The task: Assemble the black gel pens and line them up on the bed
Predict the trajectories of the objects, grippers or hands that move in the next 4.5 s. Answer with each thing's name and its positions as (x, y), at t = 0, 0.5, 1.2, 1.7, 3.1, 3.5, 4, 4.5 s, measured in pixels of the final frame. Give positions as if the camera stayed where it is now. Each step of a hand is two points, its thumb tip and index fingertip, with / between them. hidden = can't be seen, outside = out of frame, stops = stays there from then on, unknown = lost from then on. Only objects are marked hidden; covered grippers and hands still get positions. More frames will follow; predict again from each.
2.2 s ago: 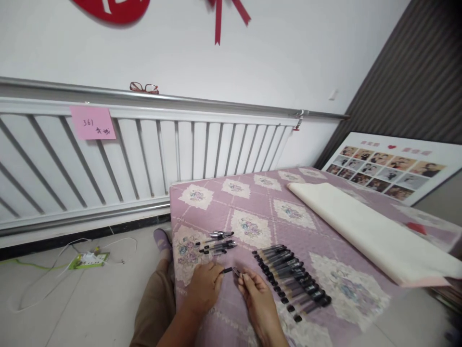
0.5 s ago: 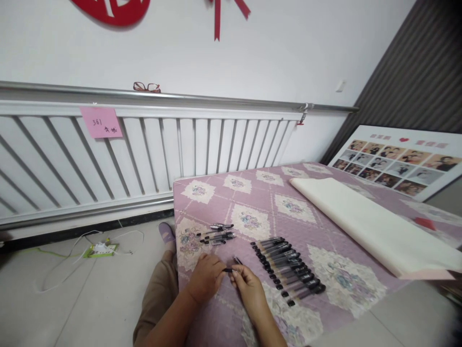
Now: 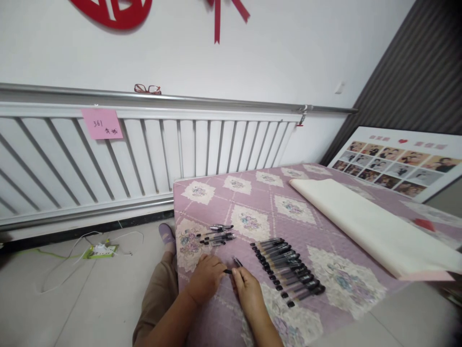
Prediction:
black gel pen: (222, 271) (222, 269) (223, 267) (224, 267) (219, 259) (217, 256) (218, 257) (222, 265)
left hand: (223, 272)/(225, 272) (223, 270)/(226, 270) (223, 269)/(227, 264) (223, 267)/(225, 268) (217, 261)/(220, 260) (212, 259)/(218, 255) (211, 261)/(219, 256) (217, 267)/(225, 262)
right hand: (232, 269)/(233, 281) (233, 269)/(231, 277) (235, 269)/(232, 269) (237, 267)/(235, 267) (248, 267)/(247, 264) (239, 265)/(237, 258) (244, 267)/(242, 260) (238, 272)/(233, 266)

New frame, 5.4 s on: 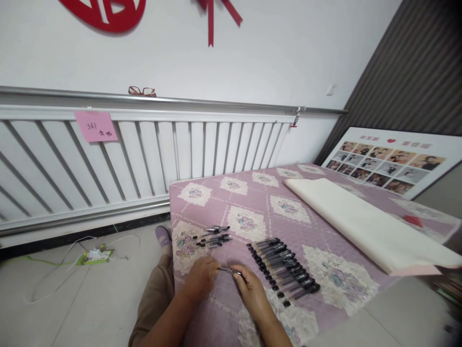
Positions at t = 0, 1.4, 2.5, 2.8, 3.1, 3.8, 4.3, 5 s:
black gel pen: (219, 269) (289, 267) hidden hidden hidden hidden hidden hidden
clear pen cap with black clip: (233, 272) (300, 266) hidden hidden hidden hidden hidden hidden
clear pen cap with black clip: hidden hidden hidden hidden (218, 245) (227, 261) (229, 262) (234, 264)
left hand: (215, 268)/(220, 273) (218, 271)/(220, 269) (209, 262)/(215, 254) (212, 256)/(216, 245) (213, 255)/(216, 248) (219, 260)/(224, 260) (221, 261)/(225, 262) (215, 258)/(220, 247)
right hand: (234, 273)/(229, 269) (306, 264)/(303, 262) (235, 267)/(230, 266) (232, 269)/(226, 268) (233, 270)/(227, 268) (233, 269)/(231, 254) (235, 266)/(231, 260) (236, 267)/(233, 260)

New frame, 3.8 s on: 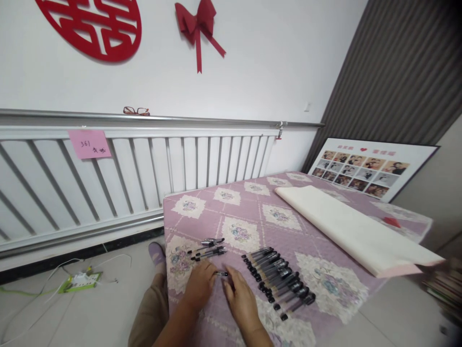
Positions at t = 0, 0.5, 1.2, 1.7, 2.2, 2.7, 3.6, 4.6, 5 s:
black gel pen: hidden hidden (210, 254) (211, 259) (212, 265) (210, 265) (211, 264) (218, 276) (218, 277)
clear pen cap with black clip: (222, 274) (224, 276) (229, 277) (233, 276) (228, 275) (229, 271) stops
left hand: (214, 274)/(219, 273) (216, 275)/(220, 275) (210, 272)/(215, 259) (208, 270)/(211, 258) (207, 269)/(210, 268) (208, 268)/(211, 262) (207, 267)/(212, 264) (217, 278)/(219, 279) (217, 278)/(219, 279)
right hand: (228, 282)/(225, 266) (230, 279)/(226, 273) (230, 280)/(228, 273) (233, 277)/(230, 272) (234, 275)/(230, 273) (226, 249)/(221, 250) (238, 260)/(234, 257) (235, 279)/(233, 277) (234, 279)/(232, 278)

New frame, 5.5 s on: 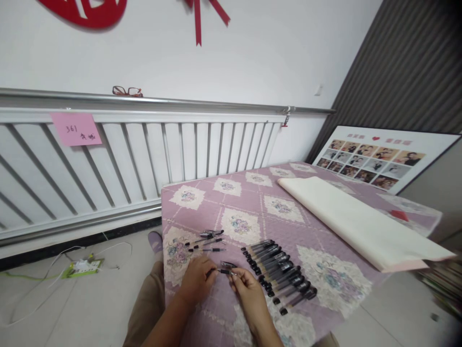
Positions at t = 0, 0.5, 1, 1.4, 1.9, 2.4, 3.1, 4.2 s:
black gel pen: (216, 270) (216, 270) (216, 270) (216, 269) (216, 269) (216, 270) (215, 270) (212, 260)
left hand: (216, 271)/(217, 272) (215, 271)/(217, 271) (214, 271)/(217, 271) (215, 271)/(217, 271) (214, 272)/(217, 271) (215, 272)/(217, 272) (215, 271)/(217, 271) (210, 263)/(214, 263)

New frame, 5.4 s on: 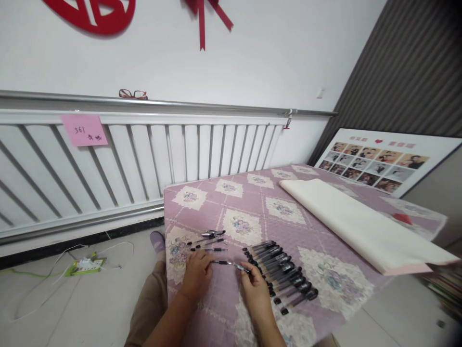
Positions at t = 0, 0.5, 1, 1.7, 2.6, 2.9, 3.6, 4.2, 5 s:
black gel pen: (215, 262) (220, 268) (220, 268) (236, 267) hidden hidden hidden hidden hidden
clear pen cap with black clip: (242, 268) (234, 269) (230, 270) (245, 267) hidden hidden hidden hidden hidden
black gel pen: (207, 250) (207, 250) (207, 250) (207, 250) (207, 250) (207, 250) (208, 250) (204, 261) (201, 263)
left hand: (208, 266)/(216, 261) (214, 270)/(222, 266) (214, 268)/(221, 270) (214, 266)/(216, 255) (213, 263)/(217, 260) (211, 262)/(216, 259) (206, 259)/(213, 254) (209, 260)/(214, 260) (210, 260)/(215, 258)
right hand: (242, 269)/(240, 263) (235, 270)/(234, 263) (233, 270)/(230, 268) (242, 265)/(242, 261) (294, 257)/(294, 252) (277, 252)/(274, 247) (226, 253)/(221, 252) (224, 255)/(224, 254) (216, 257)/(218, 261)

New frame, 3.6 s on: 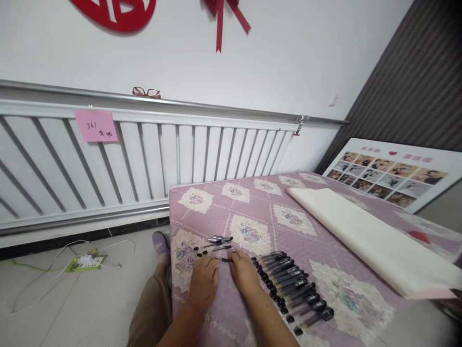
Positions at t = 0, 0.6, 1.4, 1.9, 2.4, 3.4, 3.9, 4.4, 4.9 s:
black gel pen: (215, 257) (212, 269) (208, 271) (206, 271) (207, 271) (218, 274) (217, 273) (214, 270) (213, 268)
left hand: (214, 268)/(221, 262) (217, 269)/(221, 268) (217, 269)/(223, 267) (218, 270)/(223, 268) (217, 270)/(224, 267) (220, 272)/(224, 273) (221, 273)/(225, 272) (220, 271)/(224, 268) (218, 268)/(223, 267)
right hand: (234, 262)/(228, 260) (233, 265)/(232, 263) (225, 266)/(226, 271) (236, 251)/(233, 249) (234, 255)/(231, 252) (232, 271)/(232, 271) (232, 270)/(232, 273) (239, 259)/(233, 263) (232, 257)/(230, 258)

